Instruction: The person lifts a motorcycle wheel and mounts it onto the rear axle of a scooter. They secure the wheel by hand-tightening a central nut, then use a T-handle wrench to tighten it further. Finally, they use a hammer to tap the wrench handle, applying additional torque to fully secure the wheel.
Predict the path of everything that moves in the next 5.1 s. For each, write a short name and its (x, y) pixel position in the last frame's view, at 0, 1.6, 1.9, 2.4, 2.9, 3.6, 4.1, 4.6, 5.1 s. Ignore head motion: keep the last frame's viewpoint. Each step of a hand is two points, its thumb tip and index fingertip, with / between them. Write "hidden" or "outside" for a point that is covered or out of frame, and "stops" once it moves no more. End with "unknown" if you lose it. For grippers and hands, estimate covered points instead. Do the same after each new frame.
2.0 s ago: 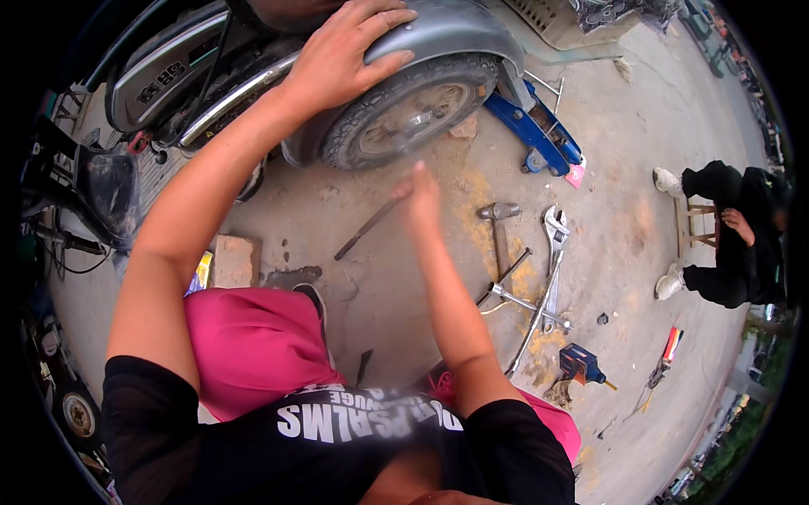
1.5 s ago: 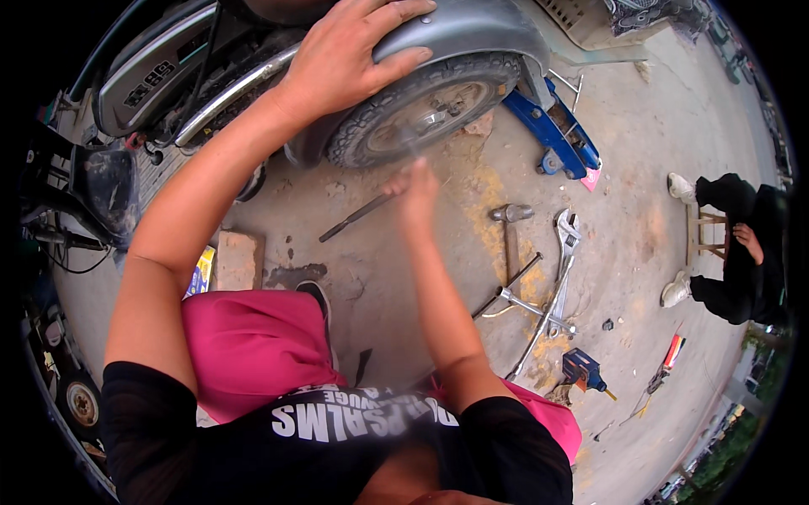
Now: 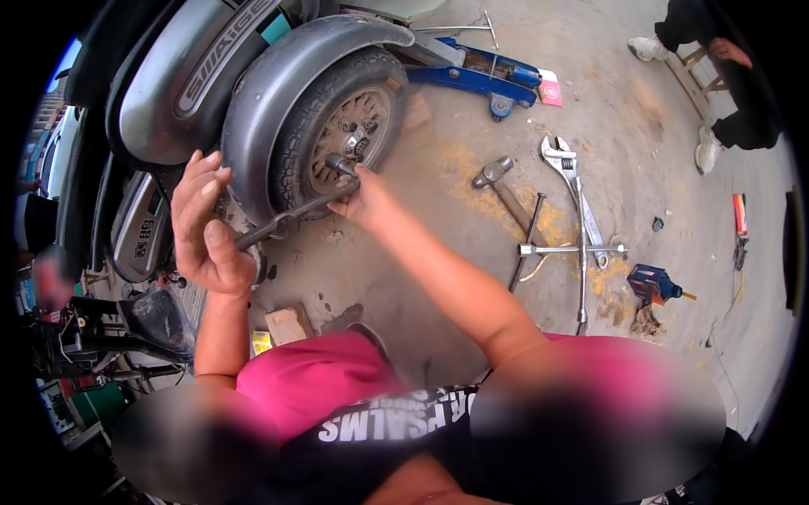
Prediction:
L-shaped socket wrench: (303, 208) (378, 175) (376, 167) (393, 179) (385, 232) (365, 236) (349, 239) (321, 244) (307, 236)
left hand: (213, 225)/(216, 174) (315, 106)/(292, 52) (316, 101)/(292, 49) (320, 99)/(296, 47) (312, 96)/(290, 49) (353, 263)/(353, 249) (340, 282)/(341, 283) (269, 307)/(265, 266) (235, 290)/(240, 257)
right hand: (360, 163)/(348, 174) (411, 149)/(411, 138) (365, 181)/(375, 173) (385, 196)/(392, 187) (373, 168)/(374, 185) (371, 170)/(370, 183) (362, 164)/(357, 183) (369, 160)/(361, 175) (365, 160)/(359, 170)

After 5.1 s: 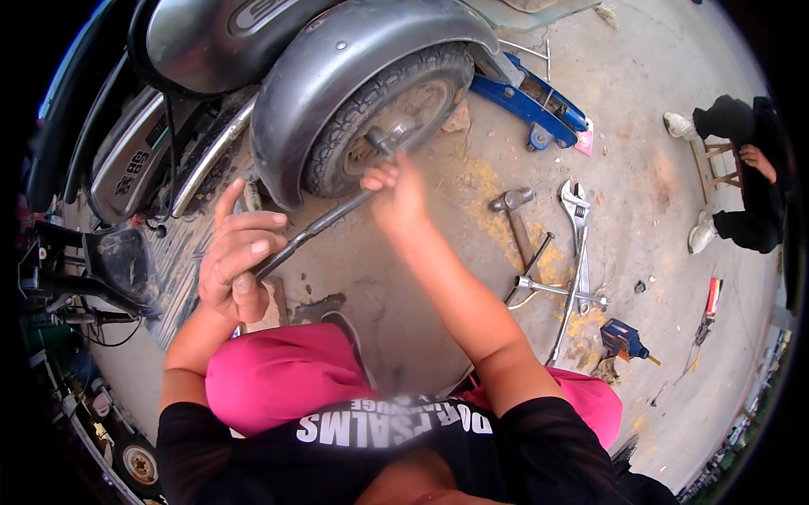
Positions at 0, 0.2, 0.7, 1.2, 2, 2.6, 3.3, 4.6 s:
L-shaped socket wrench: (329, 220) (323, 212) (296, 201) (323, 182) (359, 145) (377, 140) (387, 138) (405, 205)
left hand: (246, 278)/(263, 238) (253, 250)/(272, 205) (245, 258)/(245, 179) (205, 229)/(196, 217) (276, 196)/(258, 149) (307, 139)/(284, 101) (330, 141)/(289, 88) (313, 137)/(269, 94)
right hand: (400, 150)/(391, 158) (396, 146)/(386, 154) (266, 263)/(258, 253) (239, 283)/(271, 264) (239, 232)/(249, 204) (237, 214)/(253, 198) (437, 139)/(419, 154) (426, 155)/(423, 166)

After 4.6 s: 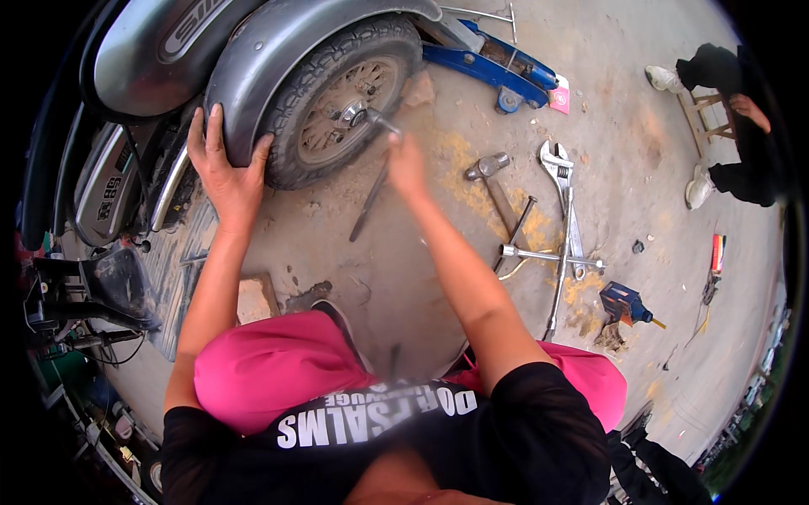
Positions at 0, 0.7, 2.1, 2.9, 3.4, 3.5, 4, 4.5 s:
L-shaped socket wrench: (378, 187) (359, 186) (380, 126) (456, 105) (412, 109) (410, 107) (476, 21) (478, 31)
broken red brick piece: (418, 90) (418, 90) (418, 90) (400, 95) (401, 97) (407, 96) hidden hidden
left hand: (267, 134)/(216, 103) (331, 268)/(336, 233) (306, 90)/(322, 82) (357, 20)/(368, 16) outside (513, 3)/(498, 2) (490, 24)/(475, 16) (482, 38)/(460, 35)
right hand: (393, 134)/(392, 146) (379, 133)/(376, 148) (359, 137)/(347, 144) (411, 95)/(412, 74) (413, 96)/(414, 75) (421, 95)/(420, 76) (397, 107)/(403, 103) (386, 107)/(390, 98)

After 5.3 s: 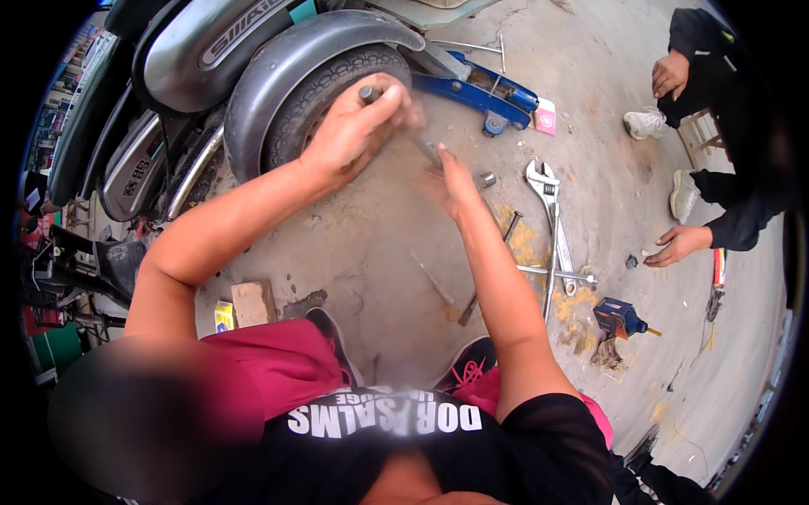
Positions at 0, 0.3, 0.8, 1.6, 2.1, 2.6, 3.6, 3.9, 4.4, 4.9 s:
L-shaped socket wrench: (415, 136) (340, 229) (346, 223) (300, 189) (400, 124) (380, 166) (362, 231) (345, 219) (319, 222) (301, 213)
left hand: (405, 87)/(409, 104) (298, 278)/(310, 254) (331, 253)/(333, 242) (246, 234)/(254, 176) (412, 90)/(418, 79) (388, 201)/(374, 201) (350, 258)/(349, 238) (342, 251)/(333, 245) (298, 267)/(299, 254) (215, 254)/(240, 225)
right hand: (444, 149)/(436, 155) (387, 169)/(385, 175) (354, 169)/(362, 166) (357, 149)/(355, 153) (435, 84)/(425, 89) (421, 141)/(417, 145) (374, 155)/(375, 174) (361, 159)/(355, 177) (361, 153)/(350, 164) (345, 164)/(348, 176)

